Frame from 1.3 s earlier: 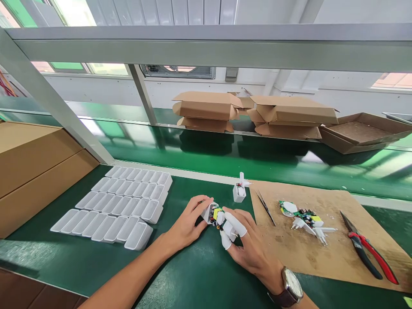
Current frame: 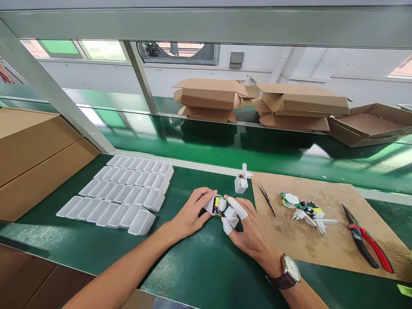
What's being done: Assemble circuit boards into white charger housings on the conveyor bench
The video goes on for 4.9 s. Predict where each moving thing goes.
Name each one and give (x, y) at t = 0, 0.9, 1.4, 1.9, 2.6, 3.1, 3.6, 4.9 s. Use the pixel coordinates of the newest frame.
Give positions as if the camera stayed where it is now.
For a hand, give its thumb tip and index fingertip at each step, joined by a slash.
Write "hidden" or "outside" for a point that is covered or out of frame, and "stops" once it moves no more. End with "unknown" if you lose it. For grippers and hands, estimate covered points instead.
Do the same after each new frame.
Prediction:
white charger housing: (211, 205) (213, 209) (215, 207) (216, 211) (218, 207) stops
circuit board with white plug cap: (222, 207) (209, 201) (212, 201) (213, 204) (211, 204) (213, 204) (212, 204) (217, 203)
left hand: (211, 210)/(218, 191) (209, 204)/(210, 183) (215, 214)/(205, 181) (216, 213)/(205, 181) (219, 220)/(205, 181) (213, 209)/(206, 182) (211, 209)/(208, 187) (219, 218)/(208, 184)
right hand: (230, 215)/(226, 196) (221, 213)/(210, 203) (225, 214)/(214, 210) (226, 217)/(214, 210) (228, 218)/(216, 213) (224, 217)/(214, 206) (223, 217)/(214, 211) (225, 215)/(217, 208)

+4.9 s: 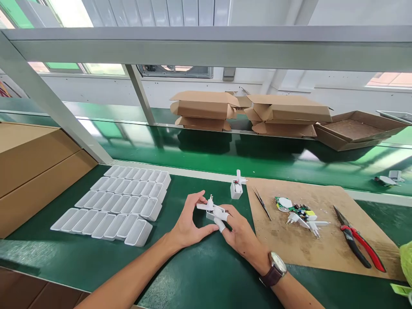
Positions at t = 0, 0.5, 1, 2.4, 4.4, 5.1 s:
white charger housing: (216, 215) (214, 219) (213, 216) (230, 188) stops
circuit board with white plug cap: (213, 209) (214, 202) (213, 200) (230, 179) stops
white charger housing: (138, 233) (138, 233) (138, 233) (138, 233) hidden (205, 214)
circuit board with white plug cap: (388, 179) (388, 179) (388, 179) (388, 179) (388, 179) (259, 155)
left hand: (216, 225)/(204, 191) (217, 228)/(210, 200) (217, 225)/(208, 196) (214, 203)/(211, 182) unknown
right hand: (222, 221)/(214, 215) (221, 214)/(215, 214) (221, 212)/(214, 211) (240, 201)/(243, 186) (287, 159)/(290, 155) (254, 154)/(259, 154)

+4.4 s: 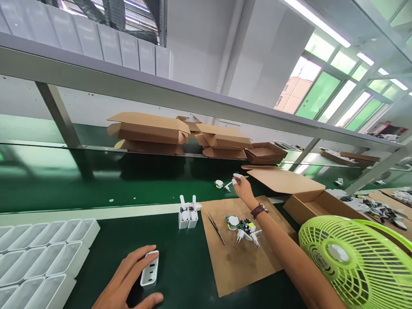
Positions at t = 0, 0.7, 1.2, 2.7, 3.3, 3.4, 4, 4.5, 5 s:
white charger housing: hidden (153, 268) (149, 263) (152, 278) (147, 269) stops
circuit board with white plug cap: (222, 185) (212, 181) (186, 249) (180, 241) (164, 267) stops
right hand: (231, 180)/(232, 176) (206, 179)/(209, 178) (186, 237)/(180, 229) (188, 250)/(182, 231) (181, 277)/(165, 266) (180, 276)/(164, 265) (179, 275)/(165, 260) (179, 274)/(167, 258) (179, 274)/(166, 263)

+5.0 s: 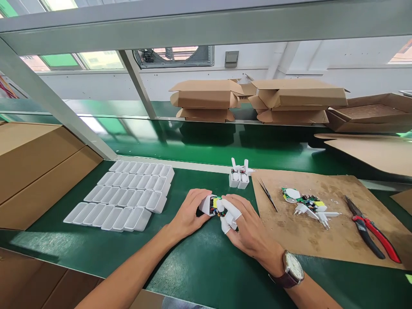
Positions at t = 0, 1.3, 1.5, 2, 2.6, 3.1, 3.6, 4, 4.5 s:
white charger housing: (207, 205) (217, 205) (217, 207) (215, 209) (214, 209) (214, 208) (216, 212) (215, 212) (209, 199)
circuit board with white plug cap: (219, 206) (209, 202) (210, 203) (208, 208) (207, 209) (208, 209) (216, 194) (215, 195) (208, 190)
left hand: (212, 211)/(212, 193) (211, 211)/(204, 183) (213, 214)/(205, 185) (211, 211)/(209, 200) (212, 212)/(206, 206) (211, 212)/(206, 205) (219, 223)/(212, 196) (221, 223)/(213, 197) (209, 204)/(203, 185)
right hand: (231, 217)/(221, 204) (225, 212)/(215, 204) (224, 215)/(212, 209) (223, 216)/(214, 207) (222, 216)/(215, 206) (220, 217)/(215, 205) (223, 207)/(213, 204) (221, 208)/(210, 206) (230, 201)/(225, 192)

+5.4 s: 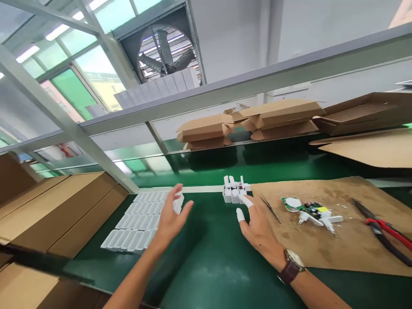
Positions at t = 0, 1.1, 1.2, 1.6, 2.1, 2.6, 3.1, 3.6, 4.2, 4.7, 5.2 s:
white charger housing: (144, 241) (218, 220) (218, 221) (213, 221) (212, 219) (209, 212) (230, 240) (235, 242) (214, 217) stops
circuit board with white plug cap: (292, 204) (290, 203) (291, 199) (238, 228) (232, 225) (231, 217) (234, 208) (234, 206) (231, 208) (224, 219) (223, 218)
left hand: (190, 201)/(181, 187) (220, 228)/(219, 227) (219, 229)/(218, 227) (217, 228)/(216, 226) (217, 228)/(215, 218) (213, 223)/(204, 199) (231, 264)/(228, 222) (230, 250)/(226, 232) (218, 227)/(214, 207) (216, 225)/(212, 203) (216, 225)/(214, 205)
right hand: (241, 211)/(238, 195) (296, 210)/(290, 206) (294, 207)/(288, 203) (244, 221)/(233, 217) (243, 232)/(232, 215) (242, 223)/(233, 207) (244, 216)/(237, 201) (244, 214)/(237, 197) (240, 215)/(235, 198) (239, 230)/(224, 214) (239, 230)/(224, 217)

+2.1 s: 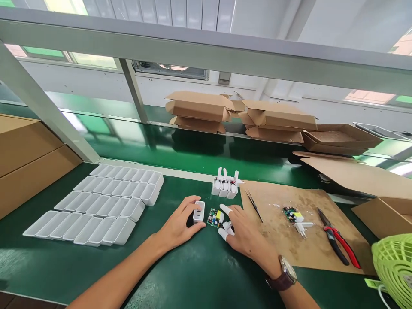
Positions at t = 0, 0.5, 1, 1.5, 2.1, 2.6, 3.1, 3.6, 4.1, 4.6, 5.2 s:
white charger housing: (199, 211) (198, 204) (216, 236) (221, 238) (201, 209) (203, 211) (204, 212) (205, 212) (205, 212) (209, 219) (207, 216)
circuit board with white plug cap: (217, 219) (219, 212) (225, 204) (227, 202) (225, 204) (216, 215) (215, 214) (215, 214) (215, 214) (203, 214) (203, 210)
left hand: (200, 220)/(201, 210) (197, 214)/(192, 188) (212, 260)/(214, 216) (211, 245)/(210, 226) (201, 219)/(200, 197) (200, 217)/(202, 194) (200, 217)/(204, 197) (201, 217)/(205, 197) (203, 219)/(205, 198) (205, 222)/(205, 199) (205, 222)/(197, 190)
right hand: (226, 227)/(218, 208) (229, 219)/(223, 202) (233, 212)/(231, 197) (234, 211)/(233, 194) (232, 212)/(232, 196) (228, 227)/(218, 211) (228, 227)/(217, 214) (229, 227)/(217, 210) (227, 227)/(217, 210) (215, 228)/(213, 213) (214, 221)/(205, 214)

